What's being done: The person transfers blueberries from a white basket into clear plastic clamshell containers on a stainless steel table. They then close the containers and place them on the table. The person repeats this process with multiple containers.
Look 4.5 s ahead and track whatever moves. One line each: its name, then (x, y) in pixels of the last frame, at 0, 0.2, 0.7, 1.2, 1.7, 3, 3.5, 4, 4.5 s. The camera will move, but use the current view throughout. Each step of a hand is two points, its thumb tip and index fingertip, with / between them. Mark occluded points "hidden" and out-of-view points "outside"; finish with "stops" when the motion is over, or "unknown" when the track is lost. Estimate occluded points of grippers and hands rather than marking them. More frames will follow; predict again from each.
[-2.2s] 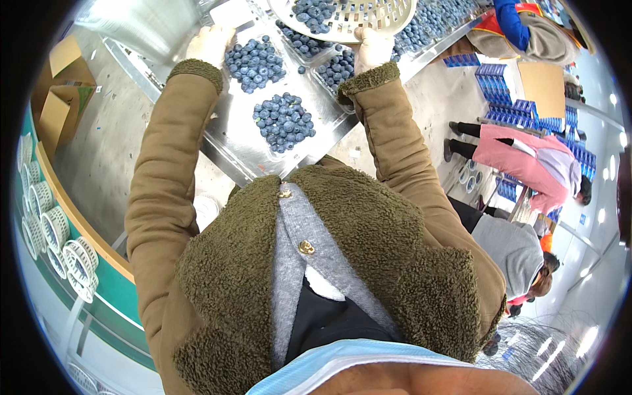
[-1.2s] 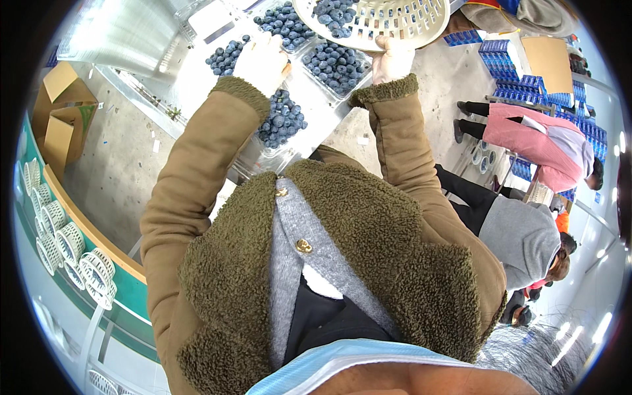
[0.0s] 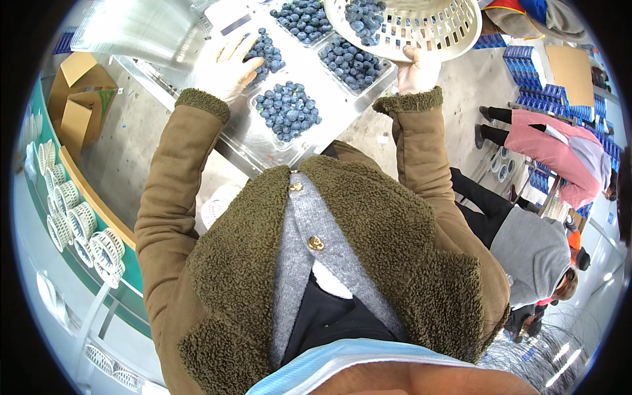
white slotted basket with a few blueberries: (403, 20) (403, 22) (398, 7) outside outside (437, 31) (432, 22) (425, 20) (423, 16)
left hand: (249, 72)/(261, 61) (248, 73)/(253, 62) (253, 64)/(230, 59) (157, 38)/(108, 37) (107, 31)/(104, 28) (283, 64)/(233, 51) (107, 37)/(101, 30) (86, 28)/(89, 26) (141, 115)/(131, 119)
right hand: (406, 51)/(426, 24) (406, 51)/(424, 25) (403, 51)/(421, 23) (408, 50)/(427, 22) (409, 50)/(423, 22) (428, 79)/(447, 54) (428, 72)/(445, 47) (423, 72)/(441, 46) (424, 68)/(430, 48)

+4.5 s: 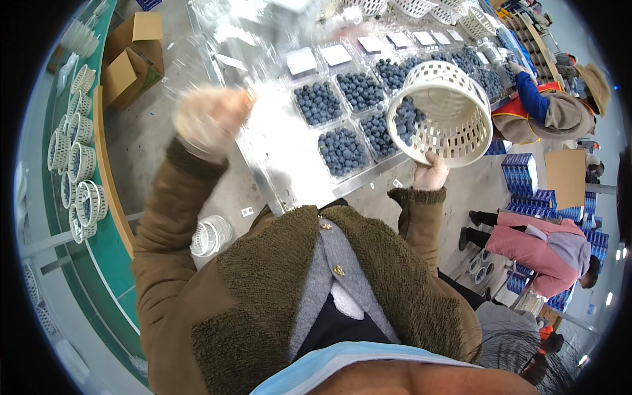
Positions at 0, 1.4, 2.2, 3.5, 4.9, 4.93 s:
white slotted basket with a few blueberries: (440, 115) (450, 134) (447, 130) (442, 121) (430, 125) (427, 125)
clear plastic clamshell container: (237, 64) (312, 115) (321, 130) (286, 100) (269, 90) (269, 92)
clear plastic clamshell container: (242, 79) (321, 149) (321, 149) (302, 156) (319, 168) (319, 168)
left hand: (244, 92)/(239, 88) (281, 127)/(279, 87) (300, 135)/(299, 129) (277, 138)/(272, 135) (240, 82)/(236, 82) (240, 84)/(236, 84)
right hand: (431, 155)/(440, 140) (436, 173)/(454, 150) (436, 169)/(451, 146) (433, 160)/(446, 135) (426, 167)/(441, 142) (423, 166)/(438, 141)

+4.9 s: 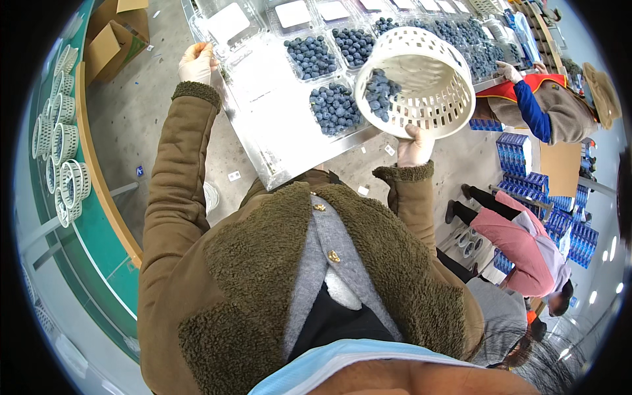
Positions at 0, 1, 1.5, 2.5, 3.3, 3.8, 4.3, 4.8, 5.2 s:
white slotted basket with a few blueberries: (415, 84) (329, 83) (327, 83) (133, 262) (126, 291) (126, 291) (126, 291) (126, 291) (136, 286)
white basket of blueberries with a curled tag: hidden hidden hidden (72, 185) (72, 185) (71, 183) (76, 185) (94, 212) (94, 212)
clear plastic clamshell container: (242, 49) (250, 63) stops
left hand: (211, 44)/(208, 44) (295, 150)/(262, 117) (292, 150)/(264, 119) (140, 267)/(137, 262) (122, 236)/(127, 231) (78, 187)/(86, 184) (87, 188)/(90, 180) (96, 237)/(99, 250) (145, 298)/(152, 308)
right hand: (409, 129)/(427, 104) (359, 102)/(380, 81) (352, 107)/(366, 82) (262, 146)/(254, 108) (231, 163)/(223, 135) (275, 159)/(256, 141) stops

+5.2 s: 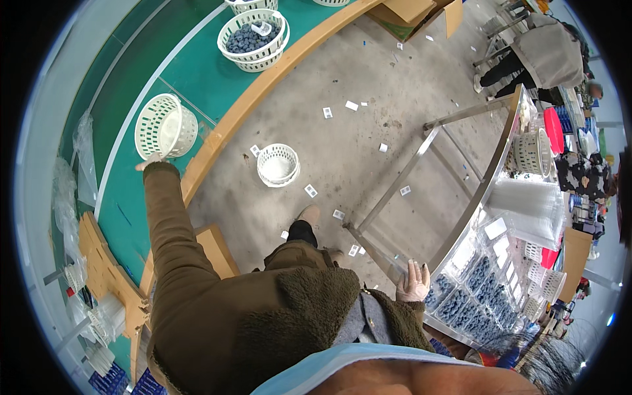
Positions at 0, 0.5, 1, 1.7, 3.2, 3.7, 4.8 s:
white slotted basket with a few blueberries: (165, 128) (271, 171) (275, 168) stops
white slotted basket full of blueberries: (251, 3) hidden hidden hidden (223, 12) (179, 82) (323, 192)
white paper tag: hidden hidden hidden hidden (215, 10) (169, 82) (323, 181)
left hand: (156, 150)/(145, 160) (256, 190)/(257, 182) (266, 182)/(268, 184) (268, 151)/(269, 148) (205, 26)/(205, 29) (169, 104)/(176, 101) (293, 211)/(298, 212)
right hand: (404, 277)/(412, 262) (407, 276)/(412, 261) (410, 282)/(414, 266) (404, 276)/(409, 261) (414, 284)/(419, 272) (423, 272)/(429, 259) (343, 182)/(333, 169)

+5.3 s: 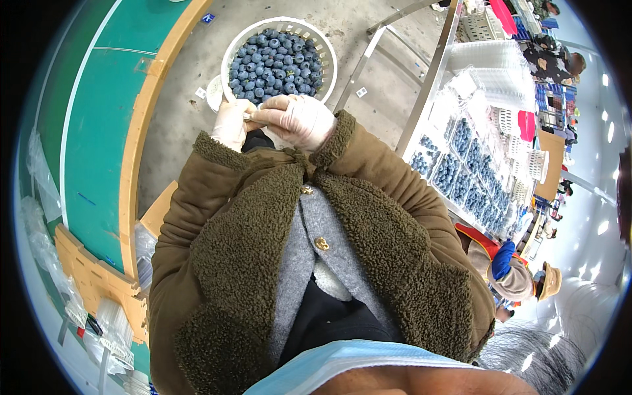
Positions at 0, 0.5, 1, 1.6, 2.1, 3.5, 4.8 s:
white slotted basket full of blueberries: (278, 67) (281, 84) (300, 80) (328, 93) (337, 109) (411, 106) (480, 159)
curled white paper tag: (253, 117) (352, 45) hidden hidden hidden hidden hidden
a few blueberries: hidden hidden (339, 74) (375, 94) (408, 116) (497, 184) hidden
left hand: (248, 102)/(253, 101) (252, 115)/(257, 115) (271, 107)/(272, 105) (295, 118)/(293, 106) (302, 137)/(299, 114) (378, 115)/(385, 99) (467, 167)/(470, 141)
right hand: (274, 128)/(254, 113) (334, 71)/(324, 61) (339, 78)/(332, 70) (335, 132)/(332, 130) (414, 121)/(404, 109) (500, 187)/(499, 181) (472, 173)/(477, 158)

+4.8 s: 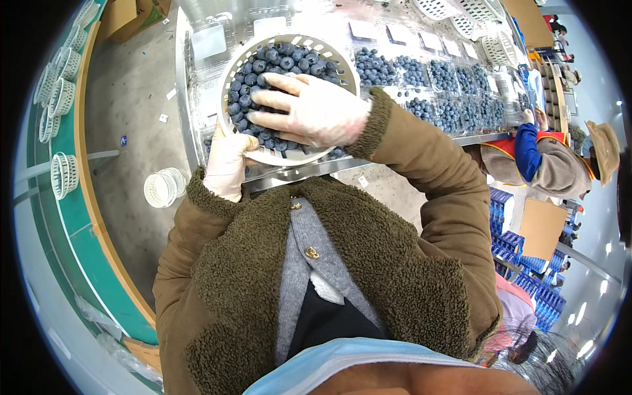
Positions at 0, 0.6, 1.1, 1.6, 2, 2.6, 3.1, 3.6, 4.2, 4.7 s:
white slotted basket full of blueberries: (288, 99) (262, 111) (269, 117) (280, 116) (283, 115) (270, 102) (270, 97) (253, 118) (200, 127) (204, 123)
left hand: (253, 142)/(249, 99) (231, 154)/(229, 120) (238, 159)/(229, 121) (241, 158)/(234, 122) (243, 154)/(240, 112) (240, 144)/(237, 113) (240, 146)/(226, 108) (225, 162)/(212, 124) (194, 177)/(181, 150) (196, 174)/(183, 143)
right hand: (287, 129)/(259, 114) (263, 99)/(253, 90) (275, 98)/(273, 92) (345, 143)/(346, 141) (282, 146)/(279, 135) outside (336, 100)/(328, 78) (299, 129)/(294, 126) (227, 116)/(201, 103) (220, 93)/(217, 85)

